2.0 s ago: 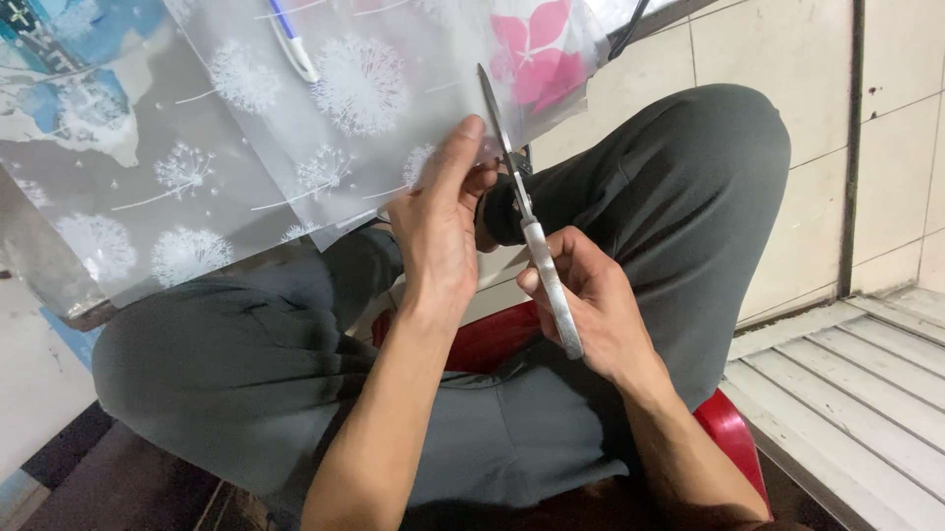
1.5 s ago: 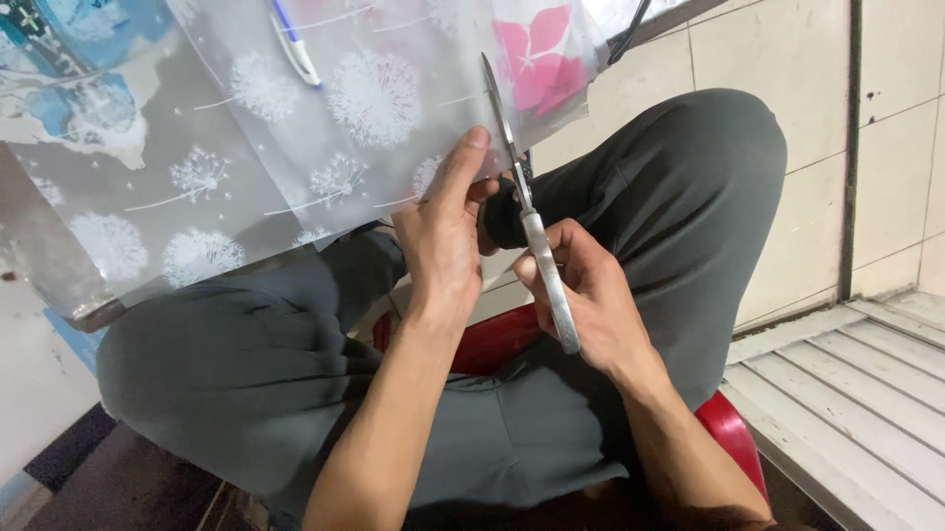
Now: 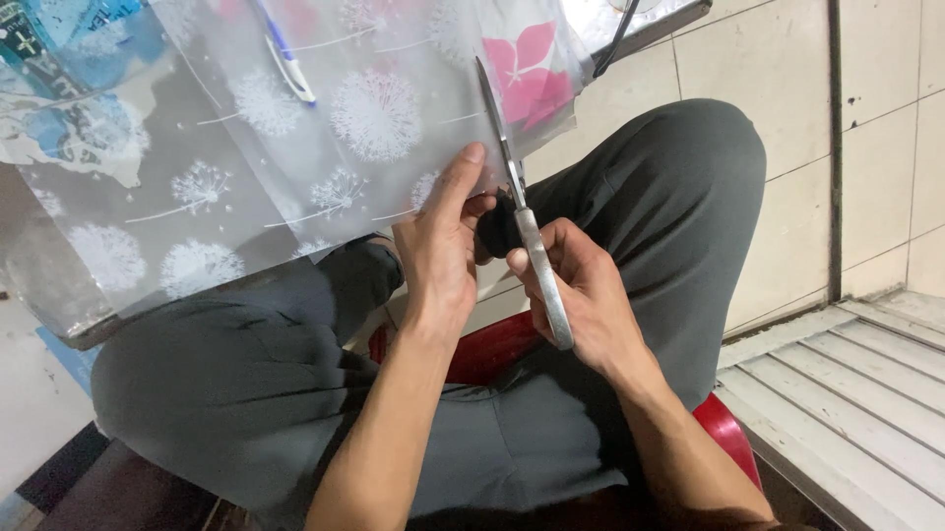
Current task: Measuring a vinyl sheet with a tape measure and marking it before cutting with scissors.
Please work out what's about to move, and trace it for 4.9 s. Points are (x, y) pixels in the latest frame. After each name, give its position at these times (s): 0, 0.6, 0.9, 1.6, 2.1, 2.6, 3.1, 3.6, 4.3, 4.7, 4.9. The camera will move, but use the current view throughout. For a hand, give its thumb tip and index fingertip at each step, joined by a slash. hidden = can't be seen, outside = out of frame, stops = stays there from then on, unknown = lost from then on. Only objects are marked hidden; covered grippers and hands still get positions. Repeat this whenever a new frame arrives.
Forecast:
silver metal scissors: (521, 202) (519, 191) (517, 191) (519, 173) (523, 164) (519, 156) (522, 150) (524, 149) (527, 138) stops
translucent dandelion-print vinyl sheet: (266, 165) (270, 171) (268, 171) (275, 174) (281, 178) (279, 182) (283, 182) (284, 182) stops
left hand: (476, 150)/(481, 164) (479, 152)/(467, 160) (475, 152)/(466, 163) (488, 166)/(483, 179) (495, 164)/(485, 173) (495, 174)/(482, 178) (504, 179)/(491, 182) (507, 180)/(497, 182) stops
right hand: (509, 257)/(519, 270) (507, 243)/(516, 257) (505, 243)/(516, 258) (501, 218)/(514, 243) (508, 208)/(517, 236) (503, 201)/(517, 231) (505, 188)/(515, 220) (506, 188)/(515, 221) (512, 170)/(519, 212) (508, 175)/(517, 214) (504, 179)/(518, 211)

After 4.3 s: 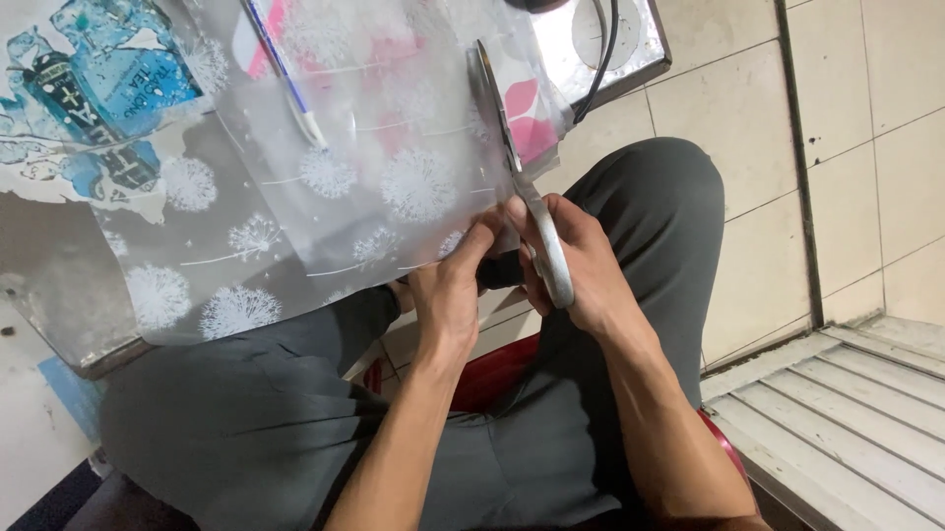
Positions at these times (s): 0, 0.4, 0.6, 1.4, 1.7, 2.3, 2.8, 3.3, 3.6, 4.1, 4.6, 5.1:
silver metal scissors: (518, 173) (517, 172) (515, 171) (524, 164) (524, 163) (462, 211) (439, 239) (429, 249) (432, 264) (488, 364) (477, 359) (473, 355)
translucent dandelion-print vinyl sheet: (307, 214) (306, 213) (307, 214) (310, 211) (300, 198) (209, 218) (223, 252) (240, 282) (250, 293) (255, 305) (260, 303) (258, 295)
left hand: (502, 200)/(497, 203) (508, 206)/(499, 207) (503, 205)/(497, 209) (507, 200)/(472, 197) (497, 241)/(471, 236) (304, 399)/(289, 382) (310, 424)/(310, 397) (336, 404)/(322, 366) (400, 337)/(392, 319) (383, 325)/(369, 303) (396, 307)/(381, 287) (399, 305)/(378, 285)
right hand: (506, 200)/(513, 238) (502, 205)/(511, 240) (499, 208)/(512, 238) (505, 194)/(518, 230) (509, 193)/(520, 232) (438, 280)/(465, 274) (413, 310)/(440, 292) (389, 335)/(426, 301) (407, 331)/(439, 306) (491, 415)/(511, 420) (480, 412)/(498, 402) (476, 405)/(512, 403)

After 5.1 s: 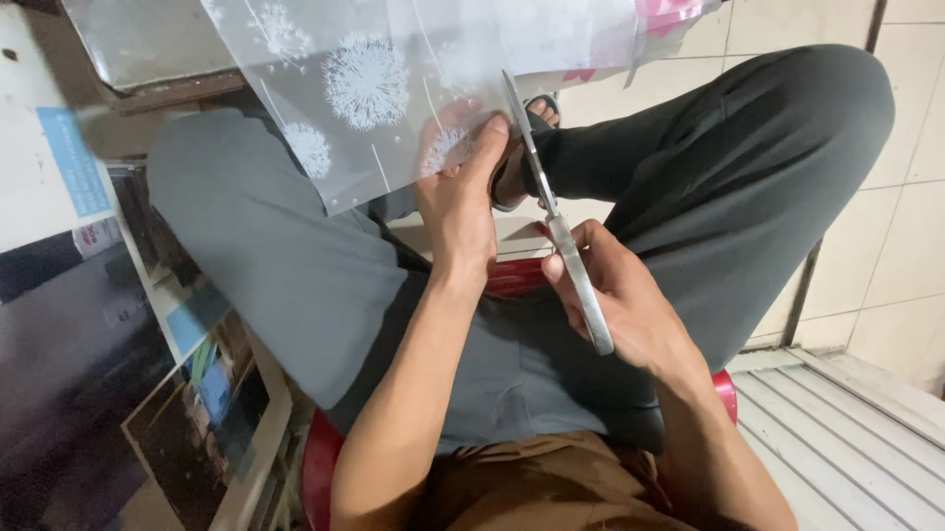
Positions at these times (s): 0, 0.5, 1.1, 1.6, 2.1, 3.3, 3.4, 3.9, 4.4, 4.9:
silver metal scissors: (552, 211) (552, 212) (551, 211) (550, 203) (548, 201) (543, 181) (543, 181) (541, 175) (543, 165) (540, 172)
translucent dandelion-print vinyl sheet: (354, 62) (353, 60) (351, 56) (352, 51) (350, 46) (358, 40) (357, 40) (354, 34) (351, 22) (351, 21)
left hand: (502, 126)/(478, 104) (496, 111)/(481, 103) (502, 114)/(484, 110) (511, 112)/(491, 109) (507, 121)/(489, 117) (523, 139)/(498, 133) (523, 140)/(499, 133) (522, 141)/(496, 137) (525, 138)/(496, 139) (504, 116)/(487, 121)
right hand: (545, 260)/(573, 273) (547, 269)/(564, 277) (544, 273)/(555, 281) (540, 260)/(551, 270) (540, 253)/(550, 264) (534, 231)/(540, 241) (533, 231)/(540, 241) (535, 226)/(540, 235) (534, 214)/(542, 223) (532, 217)/(541, 231)

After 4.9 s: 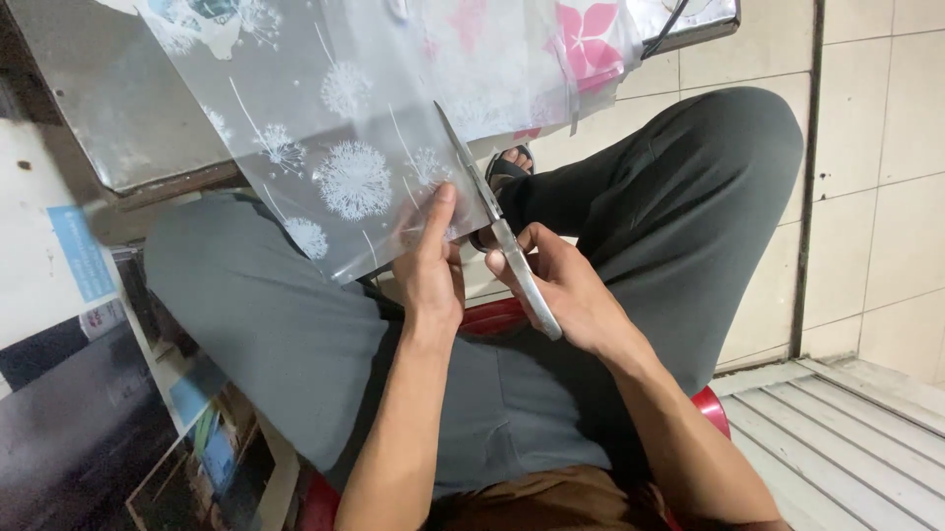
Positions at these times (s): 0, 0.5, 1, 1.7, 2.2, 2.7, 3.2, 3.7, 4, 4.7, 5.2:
silver metal scissors: (498, 220) (493, 208) (496, 211) (492, 210) (487, 205) (487, 201) (485, 192) (488, 182) (489, 181) (487, 172) (484, 163)
translucent dandelion-print vinyl sheet: (313, 114) (317, 118) (316, 123) (317, 125) (320, 125) (321, 125) (327, 127) (335, 125) (333, 125) (341, 127) (345, 130)
left hand: (454, 177)/(446, 180) (459, 191)/(456, 190) (456, 200)/(444, 199) (460, 204)/(444, 205) (468, 206)/(460, 211) (473, 211)/(467, 214) (479, 212)/(478, 212) (488, 211)/(481, 217) (484, 211)/(480, 221) (482, 215)/(484, 224) (492, 225)/(493, 220)
right hand: (493, 261)/(507, 272) (491, 247)/(501, 259) (495, 248)/(506, 258) (490, 246)/(502, 258) (484, 243)/(499, 253) (481, 237)/(497, 251) (479, 228)/(496, 241) (482, 218)/(495, 229) (486, 216)/(499, 228) (479, 207)/(496, 220) (473, 212)/(493, 220)

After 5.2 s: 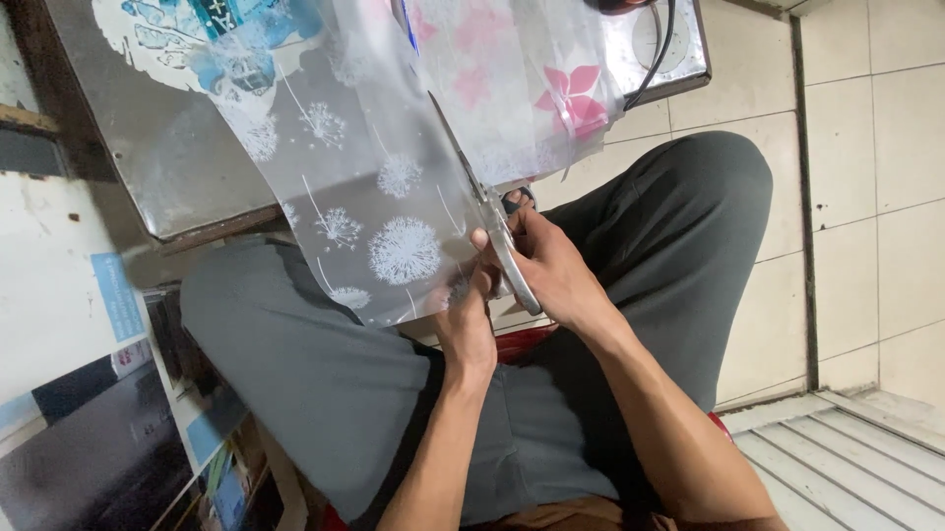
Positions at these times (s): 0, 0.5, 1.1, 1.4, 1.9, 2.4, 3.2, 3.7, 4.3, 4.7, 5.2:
silver metal scissors: (484, 202) (487, 197) (481, 196) (474, 192) (467, 187) (463, 182) (454, 171) (449, 164) (440, 147) (430, 135) (422, 122)
left hand: (493, 258)/(494, 253) (500, 264)/(502, 260) (497, 312)/(498, 367) (380, 115)/(340, 66) (396, 121)/(353, 66) stops
right hand: (474, 245)/(494, 252) (478, 236)/(498, 244) (475, 227)/(511, 246) (472, 228)/(508, 244) (461, 217)/(496, 235) (460, 214)/(495, 233) (447, 200)/(488, 221) (442, 191)/(482, 213) (430, 173)/(470, 198) (420, 161)/(461, 186) (412, 149)/(454, 175)

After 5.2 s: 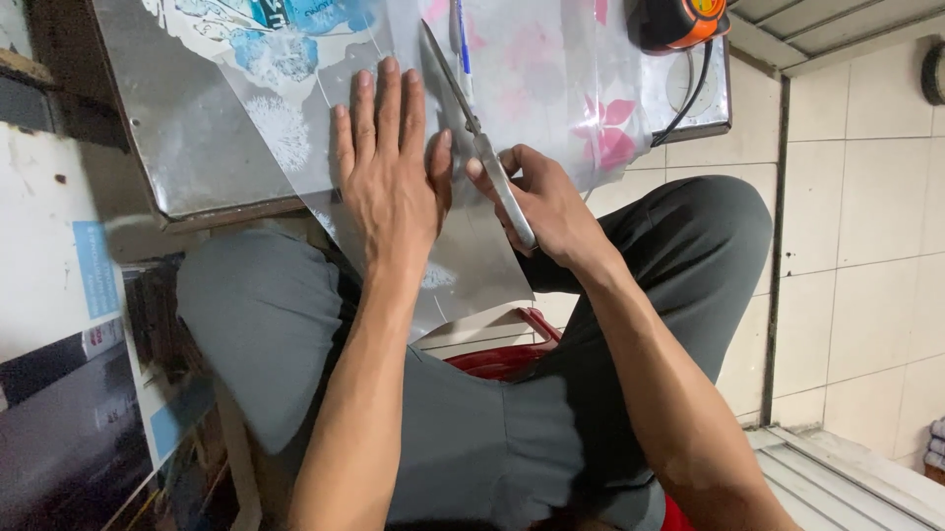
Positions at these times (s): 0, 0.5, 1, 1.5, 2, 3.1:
silver metal scissors: (478, 134) (473, 124) (464, 114) (459, 103) (446, 78) (495, 32)
right hand: (467, 160)/(500, 190) (461, 149)/(500, 181) (453, 142)/(489, 176) (446, 130)/(487, 169) (436, 106)/(478, 150) (475, 103)/(521, 75)

